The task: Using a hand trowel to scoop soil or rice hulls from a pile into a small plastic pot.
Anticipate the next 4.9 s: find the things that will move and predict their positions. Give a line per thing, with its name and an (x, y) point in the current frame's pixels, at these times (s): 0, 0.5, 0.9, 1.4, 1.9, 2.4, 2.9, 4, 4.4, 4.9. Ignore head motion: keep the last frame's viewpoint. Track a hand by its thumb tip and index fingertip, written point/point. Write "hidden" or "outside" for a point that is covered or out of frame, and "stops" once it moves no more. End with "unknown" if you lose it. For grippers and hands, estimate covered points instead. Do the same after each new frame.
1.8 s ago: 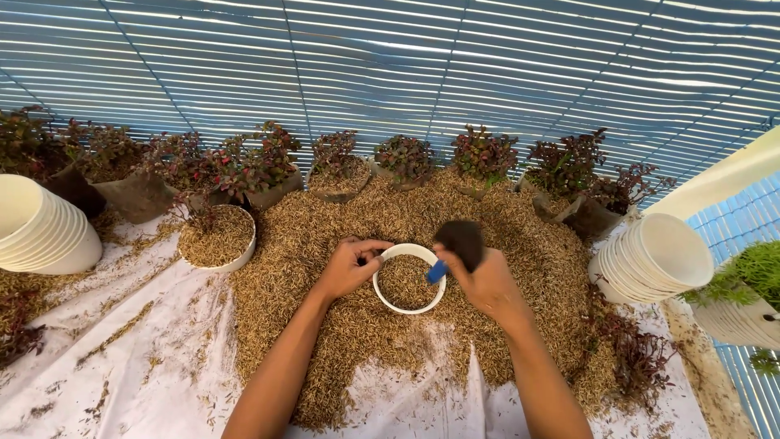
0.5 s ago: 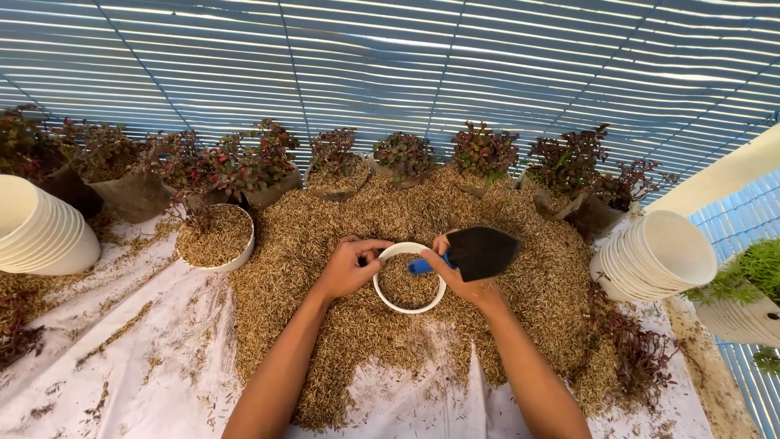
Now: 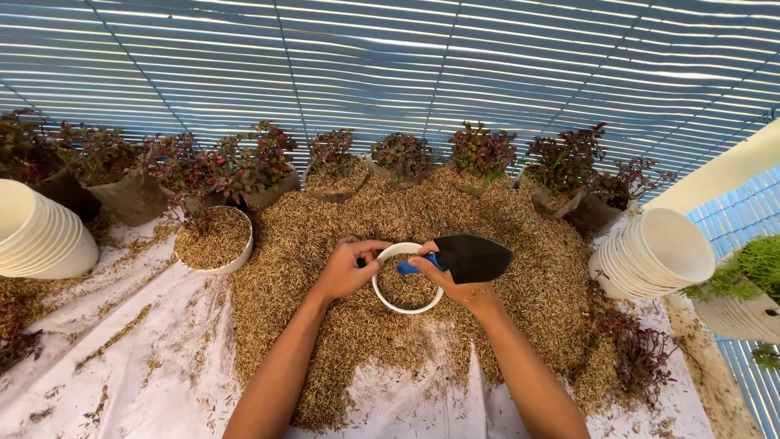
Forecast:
black hand trowel with blue handle: (457, 260) (422, 293) (435, 272) (435, 243) (420, 248) (416, 259) (450, 252) (480, 280) (506, 244) (512, 243)
right hand: (410, 254)/(414, 250) (395, 283)/(389, 269) (410, 275)/(407, 279) (412, 256)/(417, 256) (402, 263)/(410, 264) (404, 266)/(399, 265) (429, 253)/(420, 253) (497, 287)/(498, 293) (516, 255)/(524, 263) (527, 241)/(540, 253)

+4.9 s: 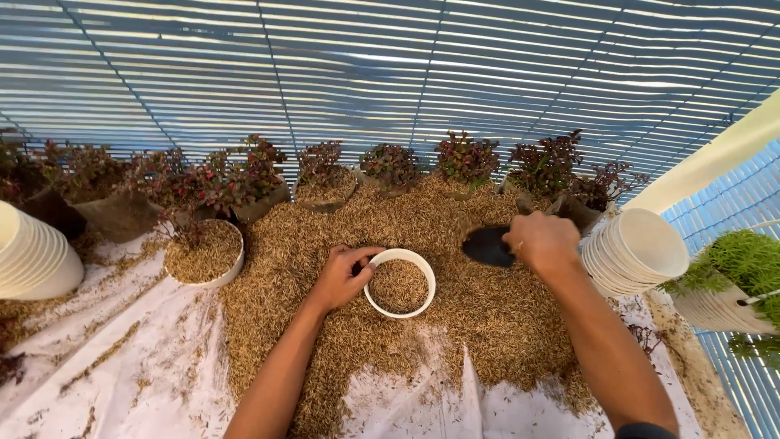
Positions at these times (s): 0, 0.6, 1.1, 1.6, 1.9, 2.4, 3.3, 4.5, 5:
black hand trowel with blue handle: (500, 246) (473, 250) (461, 250) (467, 248) (434, 279) (433, 267) (431, 259) (439, 251) (438, 251)
left hand: (372, 267)/(385, 252) (373, 268)/(385, 253) (370, 267)/(385, 252) (372, 266)/(372, 264) (371, 264)/(364, 275) (371, 266)/(361, 277) (373, 262)/(361, 277) (374, 263)/(356, 282) (374, 264)/(356, 282)
right hand: (514, 244)/(527, 255) (470, 249)/(495, 268) (454, 249)/(474, 276) (464, 249)/(480, 279) (433, 278)/(457, 297) (442, 277)/(457, 269) (414, 262)/(411, 260) (413, 251)/(406, 250) (415, 256)/(410, 249)

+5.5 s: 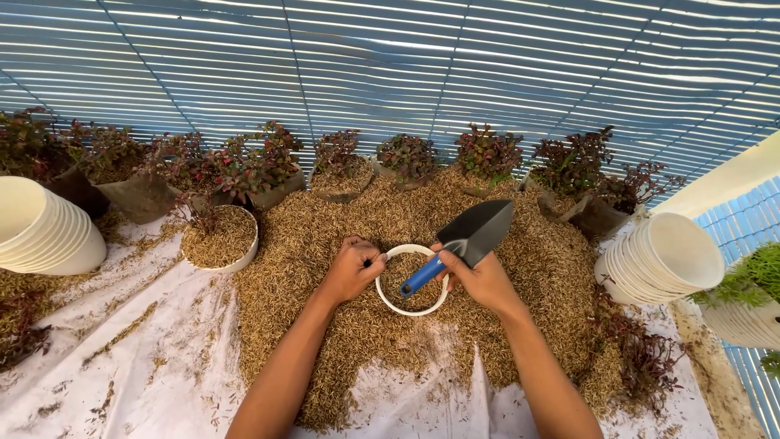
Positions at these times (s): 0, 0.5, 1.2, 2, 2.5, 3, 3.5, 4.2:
black hand trowel with blue handle: (461, 243) (473, 249) (462, 252) (449, 262) (458, 272) (446, 278) (447, 268) (468, 255)
right hand: (443, 252)/(434, 245) (452, 253)/(449, 264) (447, 250)/(439, 241) (437, 265)/(434, 255) (440, 270)/(438, 269) (428, 282)/(421, 283) (422, 271)/(417, 269) (446, 257)/(440, 259)

